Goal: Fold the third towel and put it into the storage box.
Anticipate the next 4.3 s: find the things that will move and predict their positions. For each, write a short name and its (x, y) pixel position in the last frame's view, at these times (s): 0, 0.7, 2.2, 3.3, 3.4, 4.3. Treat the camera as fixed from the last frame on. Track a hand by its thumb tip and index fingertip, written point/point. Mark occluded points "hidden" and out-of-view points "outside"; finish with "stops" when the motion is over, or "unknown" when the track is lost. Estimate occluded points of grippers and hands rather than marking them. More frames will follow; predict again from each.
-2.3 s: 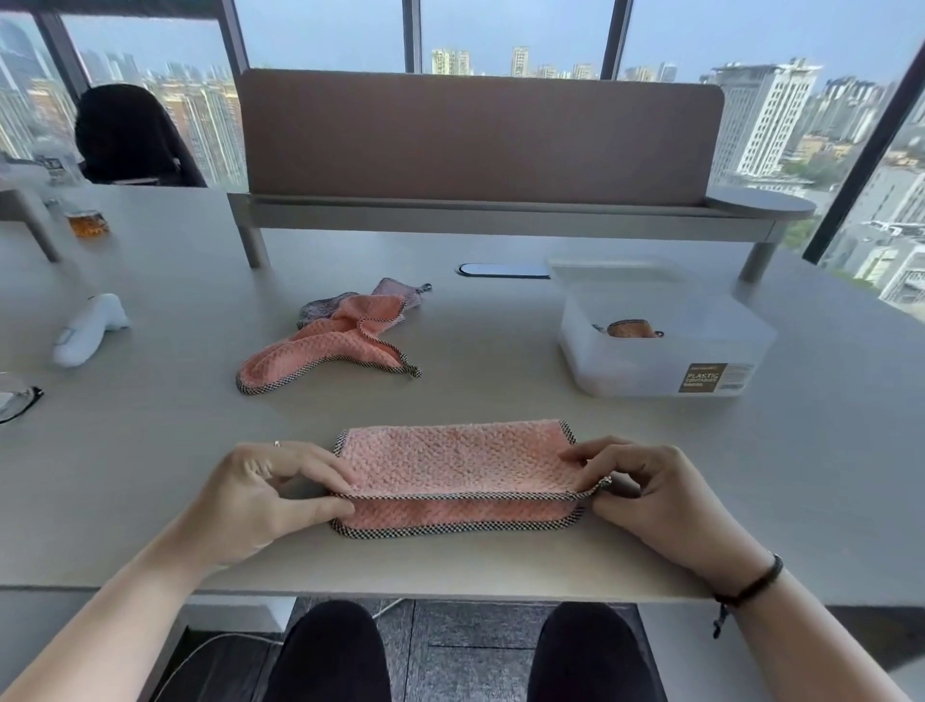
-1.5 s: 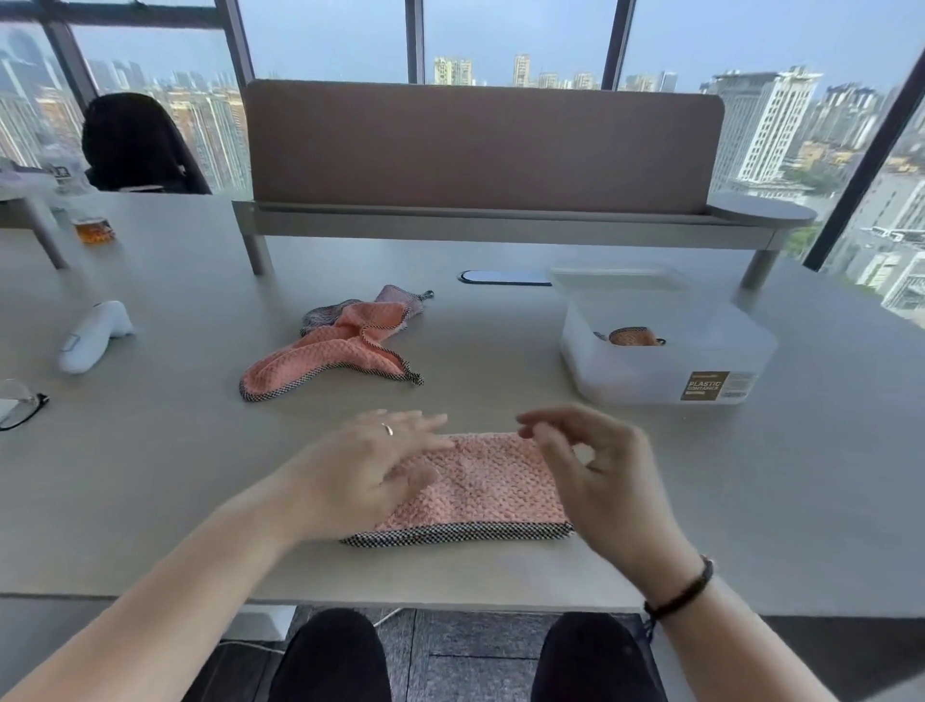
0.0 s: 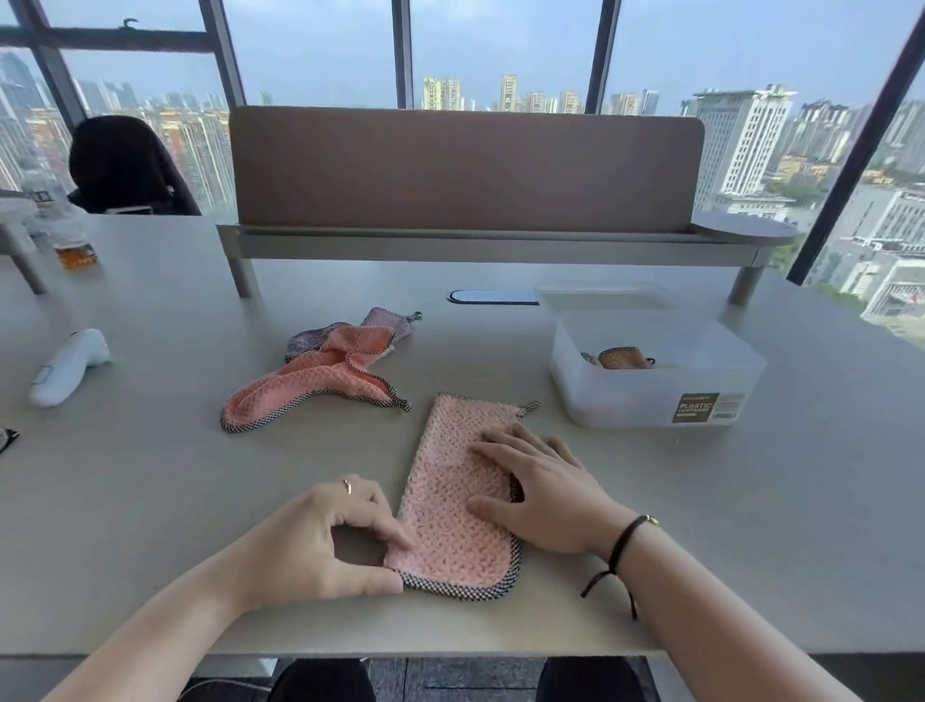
light pink towel with checkered trim: (460, 496) (469, 469) (472, 449) (471, 449) (470, 447) (471, 432)
left hand: (405, 591)/(416, 550) (438, 517)/(445, 528) (454, 413)/(429, 391) (437, 481)/(447, 469) (437, 470)/(443, 464) (448, 410)/(434, 409)
right hand: (466, 497)/(468, 437) (497, 600)/(484, 518) (482, 410)/(492, 402) (446, 501)/(462, 416) (472, 488)/(466, 434) (495, 417)/(500, 410)

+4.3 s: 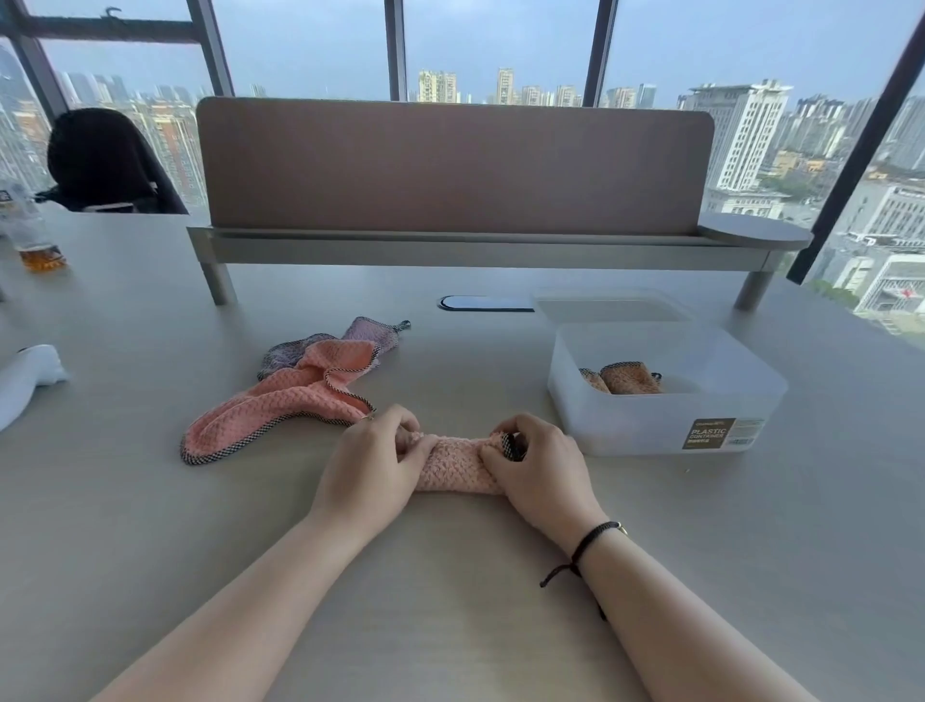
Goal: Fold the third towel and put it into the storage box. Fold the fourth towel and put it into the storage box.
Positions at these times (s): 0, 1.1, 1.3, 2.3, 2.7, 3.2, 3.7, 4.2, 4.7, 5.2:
light pink towel with checkered trim: (460, 465) (469, 475) (467, 474) (551, 447) (632, 391) (717, 357) (687, 378) stops
coral pink towel with checkered trim: (289, 398) (289, 398) (289, 398) (289, 398) (289, 398) (289, 398) (289, 398) (289, 398) (289, 398) (302, 425)
left hand: (434, 439)/(418, 438) (466, 514)/(480, 437) (459, 502)/(469, 443) (565, 447)/(530, 420) (663, 399)/(617, 345) (644, 350)/(641, 323) (631, 345)/(636, 326) (619, 351)/(621, 334) (453, 358)/(454, 346) (380, 439)/(378, 407)
right hand: (487, 446)/(492, 437) (449, 501)/(468, 423) (446, 508)/(464, 427) (563, 441)/(595, 377) (661, 384)/(657, 332) (724, 318)/(695, 327) (676, 375)/(691, 365) (702, 382)/(696, 380) (699, 298)/(668, 294) (376, 458)/(388, 420)

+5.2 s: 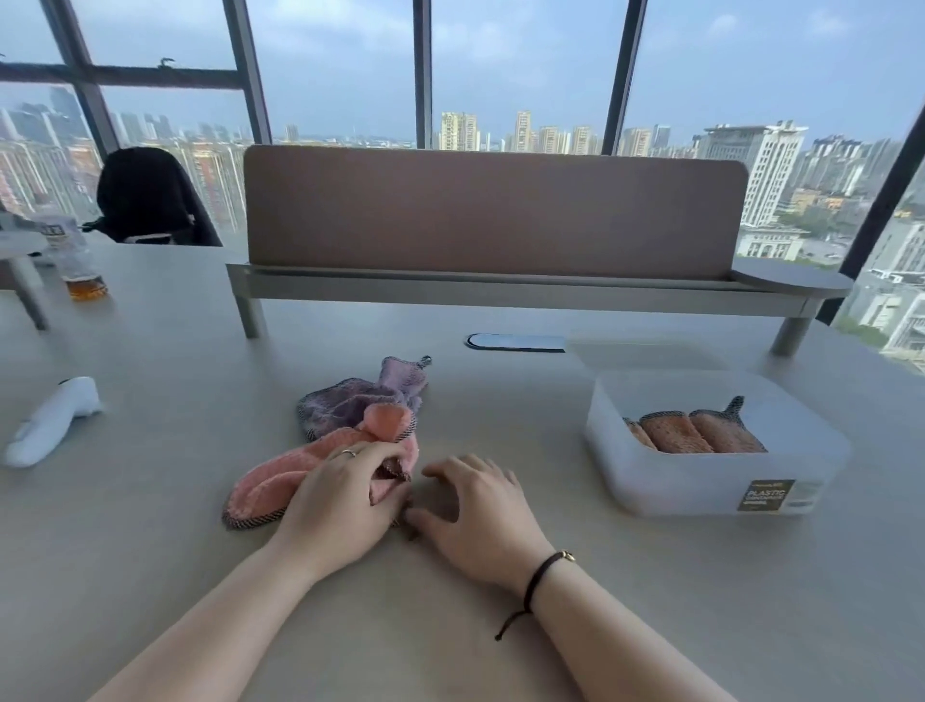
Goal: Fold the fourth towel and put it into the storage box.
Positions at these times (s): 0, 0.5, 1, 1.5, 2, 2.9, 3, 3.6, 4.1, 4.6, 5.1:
coral pink towel with checkered trim: (325, 463) (414, 505) (403, 518) (463, 491) (441, 562) (444, 553) (443, 558) (443, 533) (446, 545) (448, 536) (451, 519)
left hand: (410, 489)/(409, 453) (417, 494)/(449, 461) (373, 460)/(383, 439) (317, 428)/(329, 415) (360, 463)/(355, 459) (364, 700)/(347, 664) outside/(346, 691) (340, 614)/(336, 626) (327, 607)/(338, 589) (332, 523)/(343, 515) (368, 472)/(363, 480)
right hand: (407, 510)/(419, 468) (451, 522)/(427, 493) (492, 493)/(482, 459) (622, 454)/(608, 450) (529, 446)/(527, 452) (534, 624)/(552, 609) (547, 683)/(551, 636) (563, 627)/(568, 617) (573, 621)/(579, 619) (550, 488)/(549, 500) (532, 465)/(532, 474)

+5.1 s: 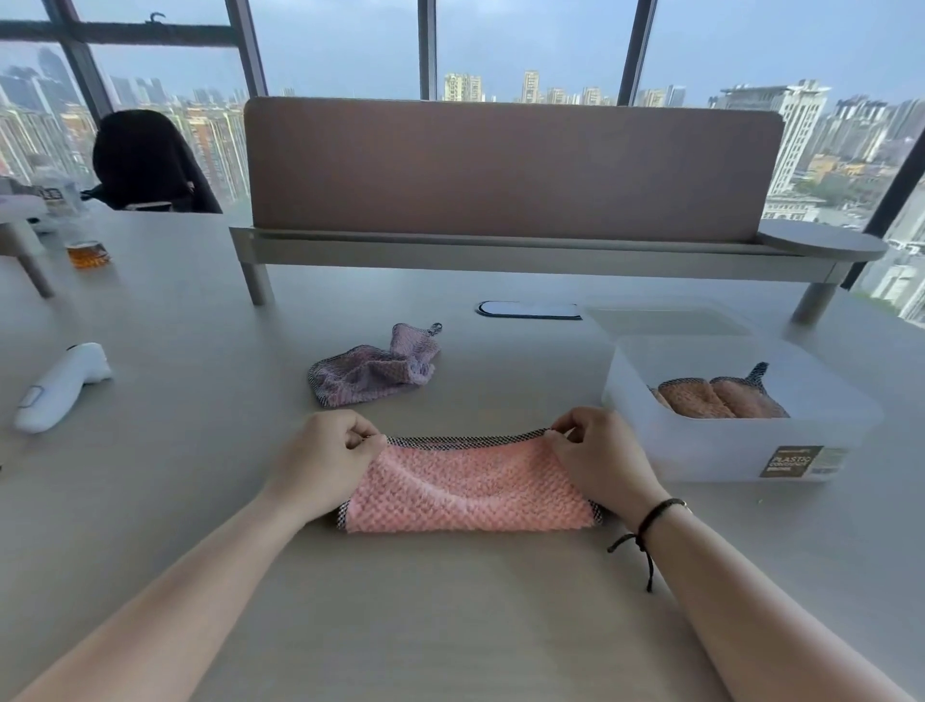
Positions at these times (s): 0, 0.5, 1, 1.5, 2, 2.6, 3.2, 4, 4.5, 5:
coral pink towel with checkered trim: (467, 485) (469, 487) (566, 479) (566, 479) (475, 485) (519, 501) (534, 505) (557, 559) (548, 502) (542, 501)
left hand: (383, 437)/(379, 445) (383, 437)/(375, 445) (462, 485)/(456, 437) (467, 492)/(441, 426) (465, 483)/(421, 423) (463, 609)/(483, 576) (504, 602)/(497, 564) (525, 607)/(535, 627) (510, 453)/(507, 465) (526, 467)/(485, 434)
right hand: (550, 431)/(550, 440) (552, 430)/(554, 436) (446, 454)/(445, 438) (476, 473)/(499, 421) (490, 473)/(514, 428) (548, 491)/(546, 469) (564, 595)/(549, 563) (598, 585)/(600, 600) (567, 445)/(592, 482) (549, 442)/(562, 449)

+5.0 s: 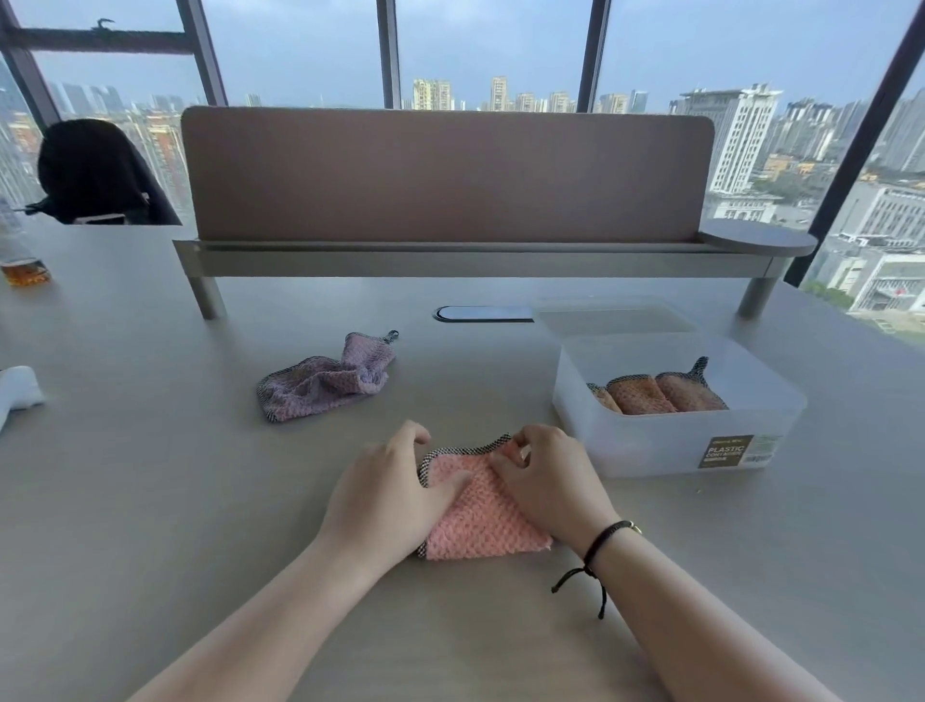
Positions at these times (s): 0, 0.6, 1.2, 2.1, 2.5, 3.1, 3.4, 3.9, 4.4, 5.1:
coral pink towel with checkered trim: (483, 505) (469, 500) (469, 500) (481, 481) (493, 479) (496, 479) (498, 473) (471, 476) (474, 486) (477, 506)
left hand: (470, 473)/(431, 441) (531, 586)/(523, 476) (470, 572)/(485, 498) (445, 465)/(444, 465) (456, 445)/(455, 452) (462, 452)/(460, 437) (542, 535)/(514, 454) (535, 574)/(542, 455) (456, 497)/(479, 450) (449, 478)/(468, 463)
right hand: (495, 446)/(510, 451) (459, 483)/(464, 443) (458, 556)/(490, 451) (517, 467)/(528, 481) (526, 465)/(531, 449) (525, 470)/(532, 446) (524, 463)/(532, 450) (472, 495)/(479, 433) (463, 521)/(483, 441) (499, 566)/(495, 523)

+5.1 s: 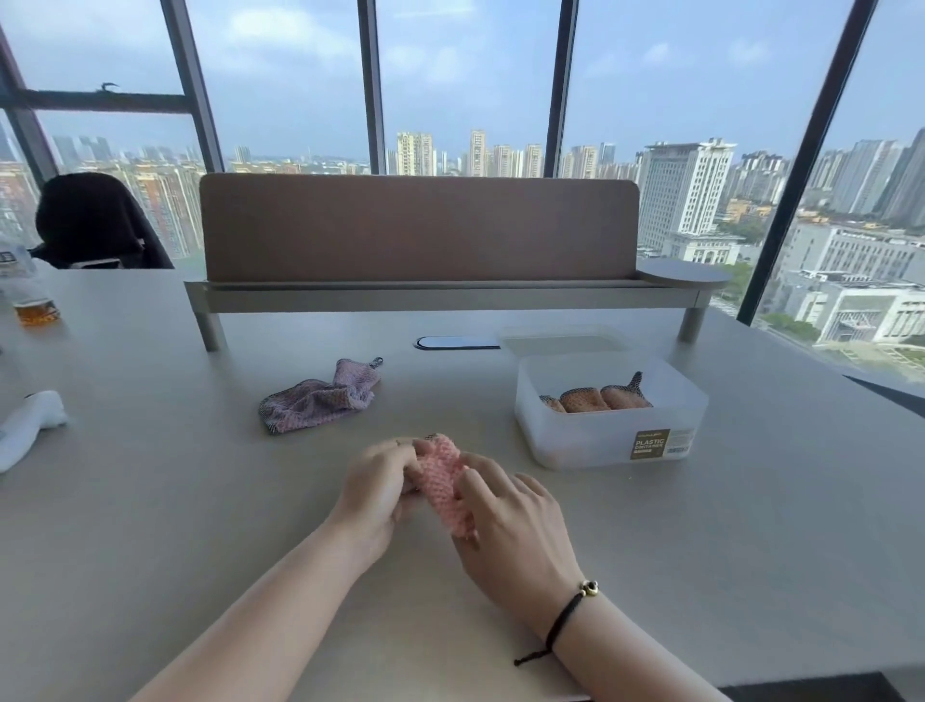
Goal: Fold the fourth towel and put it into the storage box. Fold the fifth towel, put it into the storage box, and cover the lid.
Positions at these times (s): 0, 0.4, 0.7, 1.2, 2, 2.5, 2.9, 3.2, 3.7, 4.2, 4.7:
coral pink towel with checkered trim: (445, 482) (458, 477) (506, 451) (579, 375) (549, 410) (553, 401) stops
purple towel with checkered trim: (319, 400) (319, 400) (319, 400) (319, 400) (319, 400) (319, 400) (322, 396) (368, 419) (393, 429) stops
left hand: (424, 465)/(438, 451) (472, 428)/(460, 413) (519, 397)/(489, 379) (588, 332)/(576, 318) (544, 379)/(546, 377) (551, 355)/(556, 364) (374, 400)/(356, 389) (379, 445)/(367, 440) (359, 440)/(368, 429) (407, 474)/(411, 429) (379, 434)/(382, 409)
right hand: (463, 530)/(460, 497) (465, 502)/(467, 510) (518, 484)/(509, 441) (585, 365)/(578, 350) (572, 422)/(550, 405) (575, 404)/(582, 393) (458, 387)/(467, 389) (393, 453)/(399, 430) (408, 463)/(421, 454) (405, 452)/(395, 443) (410, 429)/(413, 437)

